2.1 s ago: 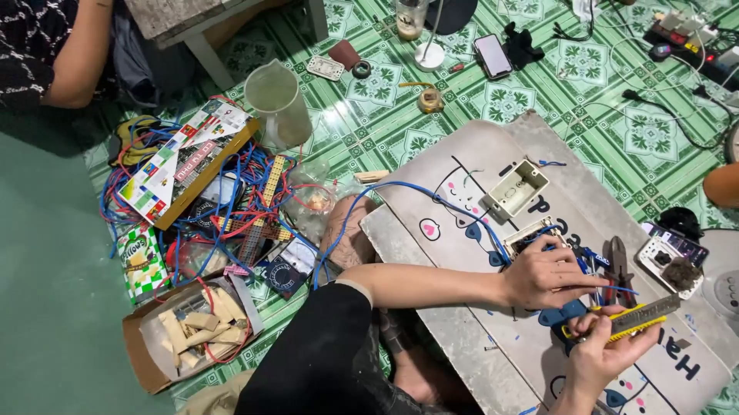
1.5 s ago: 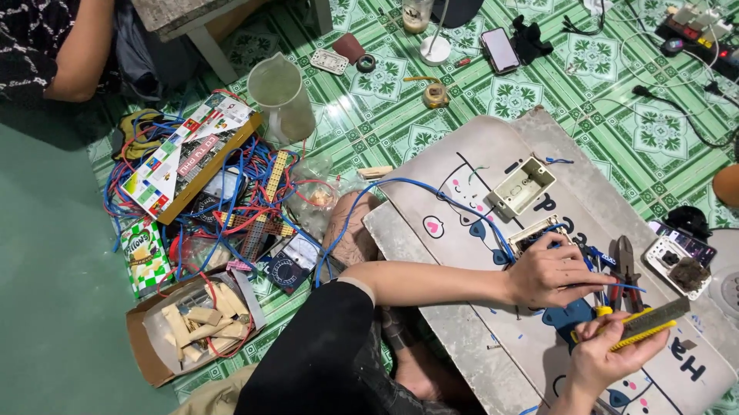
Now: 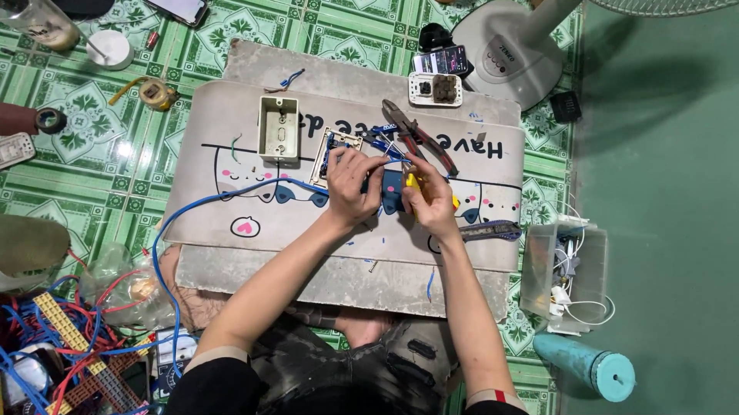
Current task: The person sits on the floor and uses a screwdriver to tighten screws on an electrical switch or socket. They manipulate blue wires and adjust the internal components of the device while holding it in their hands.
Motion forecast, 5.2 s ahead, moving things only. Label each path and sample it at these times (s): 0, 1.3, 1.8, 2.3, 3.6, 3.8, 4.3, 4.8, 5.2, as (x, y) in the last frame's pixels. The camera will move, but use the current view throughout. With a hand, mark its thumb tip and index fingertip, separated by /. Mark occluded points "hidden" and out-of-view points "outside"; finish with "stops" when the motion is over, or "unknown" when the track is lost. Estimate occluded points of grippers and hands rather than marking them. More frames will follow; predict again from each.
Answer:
yellow utility knife: (412, 184) (404, 202) (405, 185) (407, 186) (405, 202) (409, 187) (405, 188) stops
left hand: (382, 164)/(389, 158) (383, 165)/(381, 171) (385, 160)/(384, 161) (390, 166)/(389, 167) (380, 188)/(372, 176) (390, 166)/(388, 165) (389, 165)/(386, 169) (388, 163)/(380, 168) (388, 161)/(380, 167)
right hand: (406, 188)/(409, 152) (397, 189)/(398, 155) (398, 188)/(400, 158) (398, 189)/(402, 159) (398, 192)/(397, 160) (404, 188)/(407, 158) (394, 191)/(398, 158) stops

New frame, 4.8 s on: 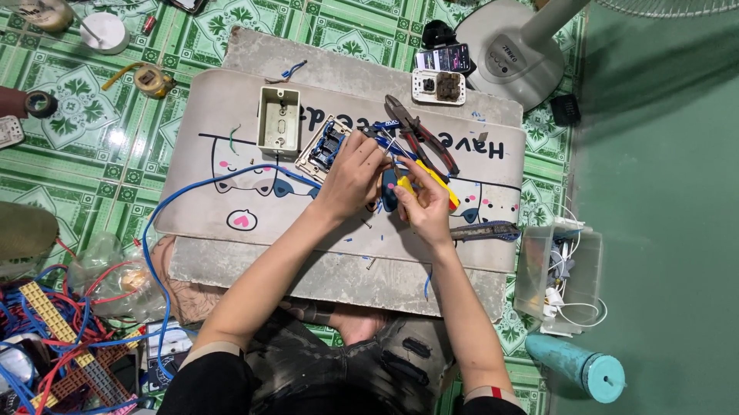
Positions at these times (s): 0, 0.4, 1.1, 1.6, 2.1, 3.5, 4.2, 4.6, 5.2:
yellow utility knife: (404, 187) (404, 185) (407, 186) (403, 201) (410, 186) (412, 207) (413, 206) (413, 204) (404, 205)

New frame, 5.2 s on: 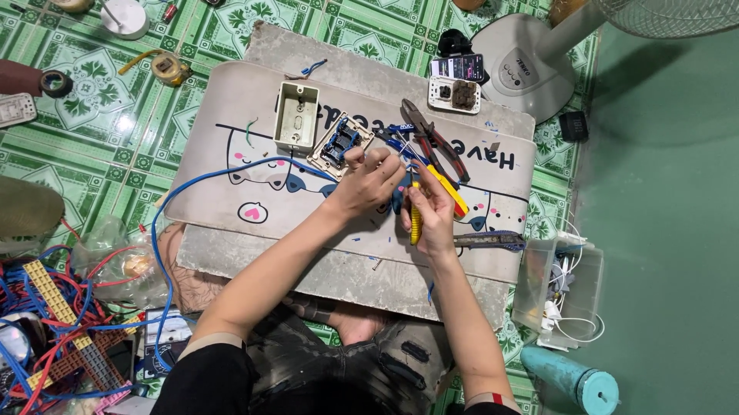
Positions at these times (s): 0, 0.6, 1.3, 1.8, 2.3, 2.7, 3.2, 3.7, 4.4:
yellow utility knife: (416, 207) (422, 191) (426, 196) (422, 193) (420, 208) stops
left hand: (397, 167)/(397, 172) (411, 161)/(405, 164) (407, 159)/(407, 162) (409, 160)/(412, 164) (408, 161)/(413, 163) (403, 156)/(408, 160) (410, 160)/(412, 163) (407, 159)/(409, 163) (407, 162)/(406, 166)
right hand: (413, 191)/(417, 161) (412, 191)/(440, 152) (411, 191)/(433, 161) (414, 192)/(423, 161) stops

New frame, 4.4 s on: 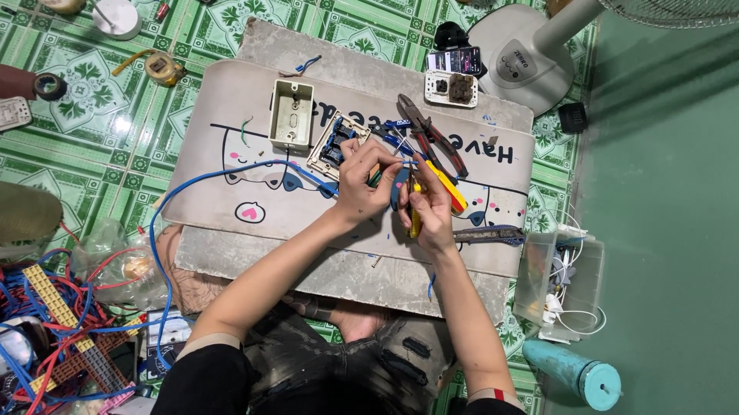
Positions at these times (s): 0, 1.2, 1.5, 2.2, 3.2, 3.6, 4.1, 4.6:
yellow utility knife: (415, 205) (412, 196) (412, 192) (413, 207) (422, 202) (426, 199) (426, 190) (417, 189)
short blue wire: (408, 165) (404, 164) (401, 163) (407, 173) (409, 167) (399, 153) (412, 168) (412, 174)
left hand: (402, 159)/(401, 163) (400, 160)/(399, 170) (394, 153)/(394, 171) (405, 174)/(402, 174) (410, 160)/(410, 167) (396, 145)/(399, 152) (415, 166)/(412, 167) (413, 174)/(410, 176)
right hand: (411, 193)/(419, 153) (405, 192)/(413, 159) (401, 193)/(412, 156) (409, 190)/(415, 162) (429, 184)/(412, 171) (430, 185)/(428, 146) (414, 176)/(431, 157) (415, 177)/(414, 174)

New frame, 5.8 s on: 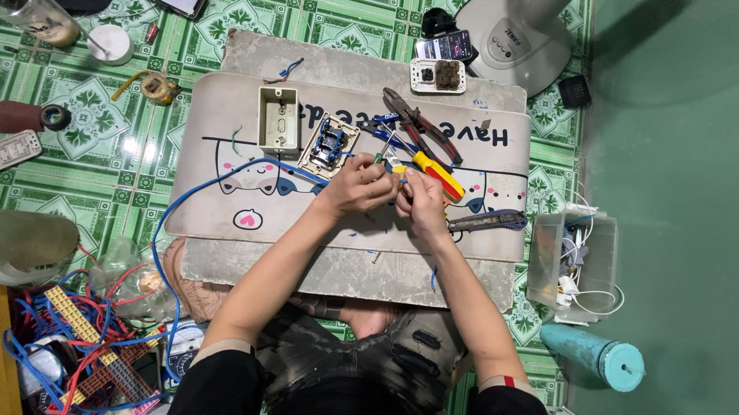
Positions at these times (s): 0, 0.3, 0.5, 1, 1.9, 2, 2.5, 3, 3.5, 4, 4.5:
short blue wire: (400, 180) (398, 174) (402, 168) (399, 170) (400, 181) (399, 176) (399, 178) (397, 177) (395, 178) (393, 177) (389, 165)
left hand: (399, 187)/(391, 185) (397, 174)/(396, 170) (403, 170)/(402, 165) (406, 171)/(393, 171) (392, 182)/(388, 180) (395, 178)/(387, 178) (400, 177)/(390, 179) (388, 189)/(387, 178) (386, 194)/(385, 177) (387, 193)/(384, 179) (386, 166)/(389, 160)
right hand: (409, 170)/(414, 196) (403, 176)/(401, 176) (408, 172)/(405, 170) (404, 174)/(406, 176) (409, 179)/(414, 190) (407, 173)/(403, 191) (403, 178)/(404, 182) (406, 172)/(403, 192) (402, 175)/(398, 203) (400, 175)/(398, 196) (417, 161)/(432, 161)

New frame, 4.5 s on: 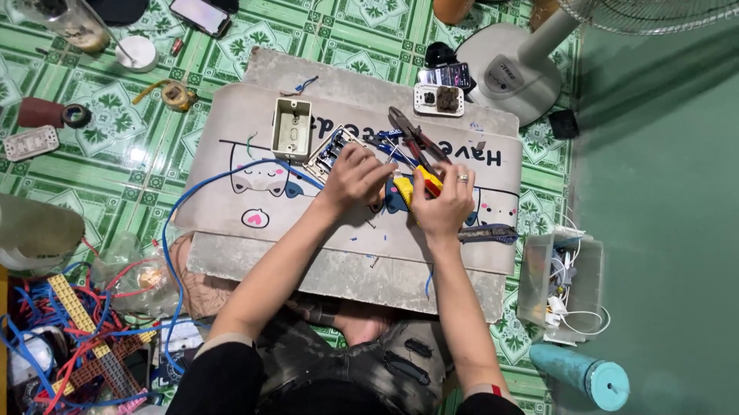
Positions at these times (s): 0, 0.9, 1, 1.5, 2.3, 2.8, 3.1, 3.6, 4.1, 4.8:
yellow utility knife: (404, 189) (404, 189) (404, 189) (404, 189) (404, 189) (404, 189) (401, 188) (413, 180) (433, 184) (439, 186)
cream switch plate with blue terminals: (331, 153) (341, 157) (342, 155) (345, 158) (358, 164) (324, 103) (356, 101) (364, 115) (371, 122) (364, 117)
short blue wire: (394, 171) (370, 196) (369, 195) (373, 194) (386, 212) (346, 158) (387, 151) (378, 164) (392, 162) (392, 157)
left hand: (391, 170)/(393, 166) (335, 172)/(326, 162) (338, 182)/(325, 164) (348, 181)/(332, 154) (369, 201)/(330, 140) (344, 145)/(330, 117) (377, 145)/(355, 116) (366, 135)/(365, 107) (375, 146)/(374, 116) (358, 133)/(363, 113)
right hand: (419, 170)/(433, 170) (397, 177)/(393, 170) (398, 177)/(394, 169) (396, 178)/(397, 164) (437, 183)/(467, 156) (396, 188)/(395, 184) (403, 208)/(413, 180) (415, 186)/(416, 169) (421, 189)/(420, 170) (421, 194)/(432, 161)

